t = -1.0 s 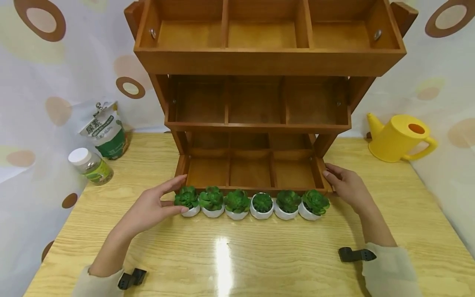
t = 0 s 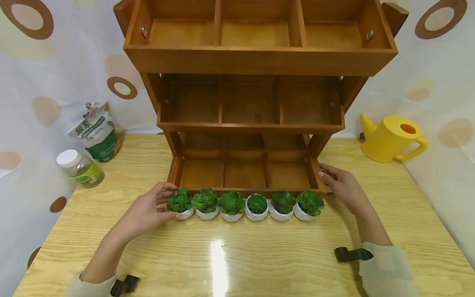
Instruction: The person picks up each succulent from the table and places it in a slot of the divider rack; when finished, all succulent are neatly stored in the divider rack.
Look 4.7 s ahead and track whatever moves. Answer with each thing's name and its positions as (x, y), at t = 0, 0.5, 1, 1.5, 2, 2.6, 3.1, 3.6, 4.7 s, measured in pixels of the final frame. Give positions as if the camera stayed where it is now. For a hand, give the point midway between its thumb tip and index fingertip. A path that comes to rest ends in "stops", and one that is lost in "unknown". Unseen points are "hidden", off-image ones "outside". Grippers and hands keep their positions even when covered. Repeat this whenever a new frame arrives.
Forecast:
succulent in white pot: (181, 204) (180, 205) (180, 206) (166, 195) (174, 171) (191, 164) (199, 169) (203, 171) (206, 173)
left hand: (187, 198) (188, 200) (189, 201) (176, 192) (183, 169) (198, 162) (206, 167) (210, 169) (198, 165)

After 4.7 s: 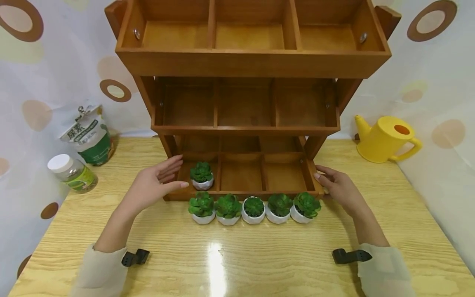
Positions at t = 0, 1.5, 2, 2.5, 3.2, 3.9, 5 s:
succulent in white pot: (202, 208) (202, 208) (202, 210) (201, 210) (196, 204) (217, 174) (236, 165)
left hand: (193, 168) (203, 205) (206, 206) (207, 206) (204, 202) (224, 176) (241, 166)

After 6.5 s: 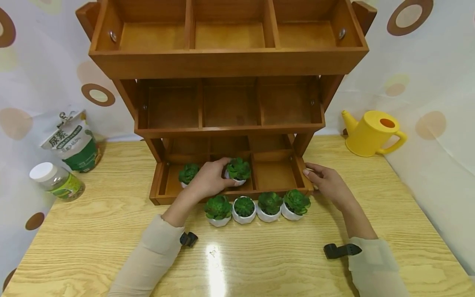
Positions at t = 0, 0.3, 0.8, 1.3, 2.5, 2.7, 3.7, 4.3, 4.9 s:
left hand: (241, 170) (242, 171) (242, 168) (241, 168) (205, 183) (203, 189) (218, 205) (223, 206) (223, 208)

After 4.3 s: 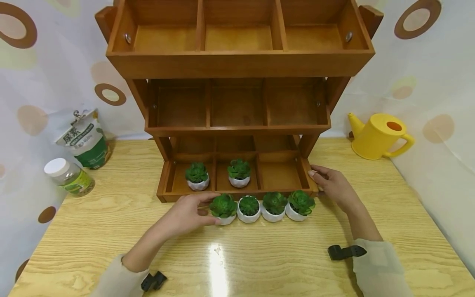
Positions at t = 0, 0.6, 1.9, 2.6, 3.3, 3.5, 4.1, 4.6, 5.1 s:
succulent in white pot: (223, 210) (224, 209) (224, 213) (229, 195) (245, 178) (248, 175) (269, 168) (280, 165) (284, 168)
left hand: (228, 205) (228, 207) (233, 212) (237, 193) (250, 178) (255, 174) (277, 168) (285, 163) (289, 166)

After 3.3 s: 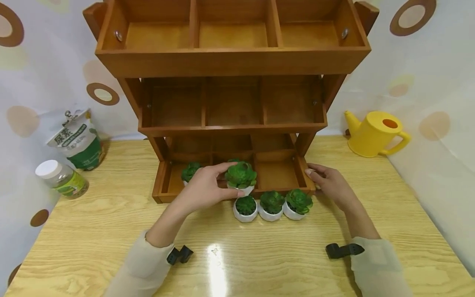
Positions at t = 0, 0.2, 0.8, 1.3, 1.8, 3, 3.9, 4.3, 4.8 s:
succulent in white pot: (241, 177) (245, 174) (266, 167) (277, 164) (281, 167) stops
left hand: (247, 177) (251, 173) (273, 167) (282, 162) (286, 165) (288, 166) (275, 164) (252, 177) (238, 194)

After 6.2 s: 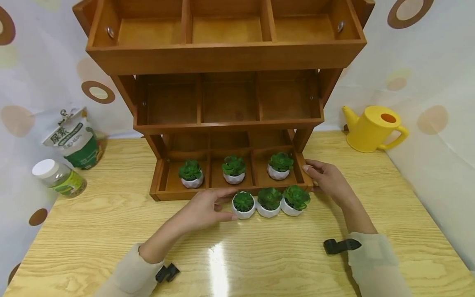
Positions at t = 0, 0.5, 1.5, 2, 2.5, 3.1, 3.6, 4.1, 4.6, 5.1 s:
small dark succulent in white pot: (243, 205) (243, 205) (245, 217) (239, 204) (215, 181) (169, 127) (167, 103) (170, 103) (167, 107) (168, 111)
left hand: (244, 201) (245, 201) (250, 213) (245, 201) (222, 178) (177, 127) (175, 103) stops

